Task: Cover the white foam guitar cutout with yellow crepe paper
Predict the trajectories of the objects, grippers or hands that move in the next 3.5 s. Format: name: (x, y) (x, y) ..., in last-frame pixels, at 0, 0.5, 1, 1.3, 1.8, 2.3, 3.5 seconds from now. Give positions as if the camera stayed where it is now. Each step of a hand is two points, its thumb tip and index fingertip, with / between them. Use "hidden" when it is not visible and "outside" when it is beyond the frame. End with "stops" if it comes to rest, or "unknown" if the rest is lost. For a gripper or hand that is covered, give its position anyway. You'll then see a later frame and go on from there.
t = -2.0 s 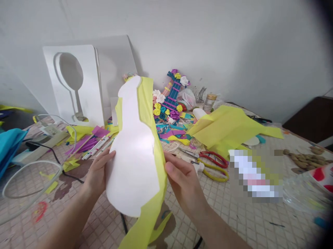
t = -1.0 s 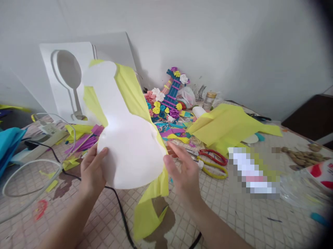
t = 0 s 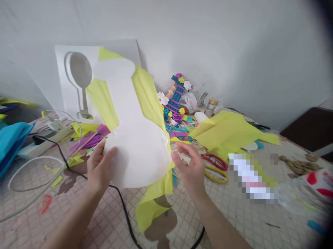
white foam guitar cutout with yellow crepe paper: (134, 131) (136, 129) (137, 134) (136, 134) (141, 143) (144, 146) (142, 148)
left hand: (118, 148)/(115, 140) (117, 150)/(115, 143) (118, 149)/(115, 140) (118, 149)/(116, 141) (121, 149)/(121, 140) (124, 149)/(125, 140) (126, 149)/(126, 143)
right hand: (173, 152)/(176, 145) (173, 152)/(174, 151) (176, 152)/(175, 153) (174, 156)/(170, 156) (175, 152)/(171, 155) (177, 156)/(174, 166) (172, 159)/(168, 167)

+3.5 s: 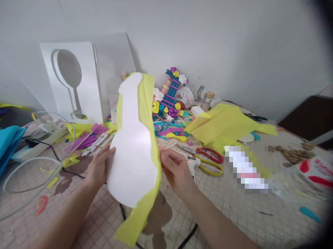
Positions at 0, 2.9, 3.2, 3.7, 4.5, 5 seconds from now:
white foam guitar cutout with yellow crepe paper: (134, 145) (135, 143) (116, 135) (125, 133) (130, 142) (130, 145)
left hand: (118, 148)/(119, 142) (123, 151)/(127, 146) (105, 143)/(111, 139) (107, 146)/(106, 139) (107, 148)/(110, 136) (106, 148)/(111, 140)
right hand: (162, 154)/(158, 163) (153, 164)/(158, 141) (161, 153)/(159, 141) (167, 145)/(162, 139) (181, 153)/(187, 169) (187, 173)/(195, 186)

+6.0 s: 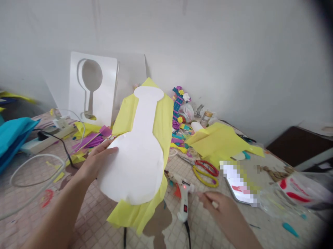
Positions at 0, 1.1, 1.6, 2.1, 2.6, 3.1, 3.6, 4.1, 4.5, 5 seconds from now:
white foam guitar cutout with yellow crepe paper: (138, 149) (133, 141) (134, 141) (137, 144) (138, 146) (138, 146) (140, 149) (139, 149) (141, 152) (141, 152)
scissors with red and yellow handles: (200, 169) (193, 150) (179, 162) (179, 163) (179, 163) stops
left hand: (120, 148)/(122, 138) (113, 143)/(114, 137) (117, 144)/(115, 139) (120, 147)/(120, 141) (120, 146)/(119, 141) (120, 145)/(119, 141) (121, 147)/(120, 142) stops
right hand: (198, 190)/(201, 204) (186, 155)/(191, 145) (175, 168)/(175, 156) unknown

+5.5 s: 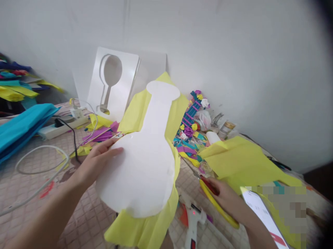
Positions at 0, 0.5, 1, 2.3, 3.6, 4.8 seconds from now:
white foam guitar cutout with yellow crepe paper: (146, 152) (160, 164) (172, 176) (172, 179) (171, 175) (138, 139)
scissors with red and yellow handles: (208, 189) (212, 199) stops
left hand: (128, 148)/(127, 141) (137, 159)/(136, 149) (150, 170)/(148, 162) (150, 171)/(150, 162) (147, 168)/(148, 159) (121, 144)/(120, 138)
right hand: (199, 190)/(200, 190) (212, 178)/(200, 168) (206, 199)/(199, 169) (204, 196)/(199, 174) (209, 203)/(198, 171) (227, 190)/(222, 186)

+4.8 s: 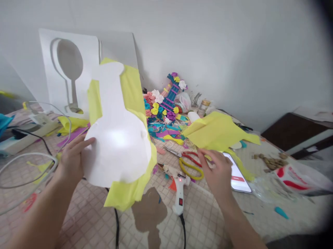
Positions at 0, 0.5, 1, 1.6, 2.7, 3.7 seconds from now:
white foam guitar cutout with yellow crepe paper: (117, 131) (116, 128) hidden hidden (134, 154) (135, 155)
white hot glue gun: (180, 183) (179, 184) (192, 173) (206, 134) (187, 152) (187, 152)
right hand: (200, 156)/(197, 154) (175, 189)/(184, 203) (186, 187)/(185, 184) (200, 142)/(193, 145) (181, 160)/(181, 168) (181, 161)/(183, 167)

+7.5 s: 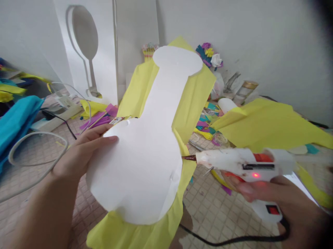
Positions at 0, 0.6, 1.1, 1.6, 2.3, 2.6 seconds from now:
white foam guitar cutout with yellow crepe paper: (148, 140) (146, 138) (129, 127) (113, 116) stops
white hot glue gun: hidden hidden (245, 144) (182, 152) (165, 152) (164, 151)
left hand: (119, 138)/(119, 129) (119, 137)/(121, 125) (106, 130)/(109, 117) (89, 126)/(98, 114) stops

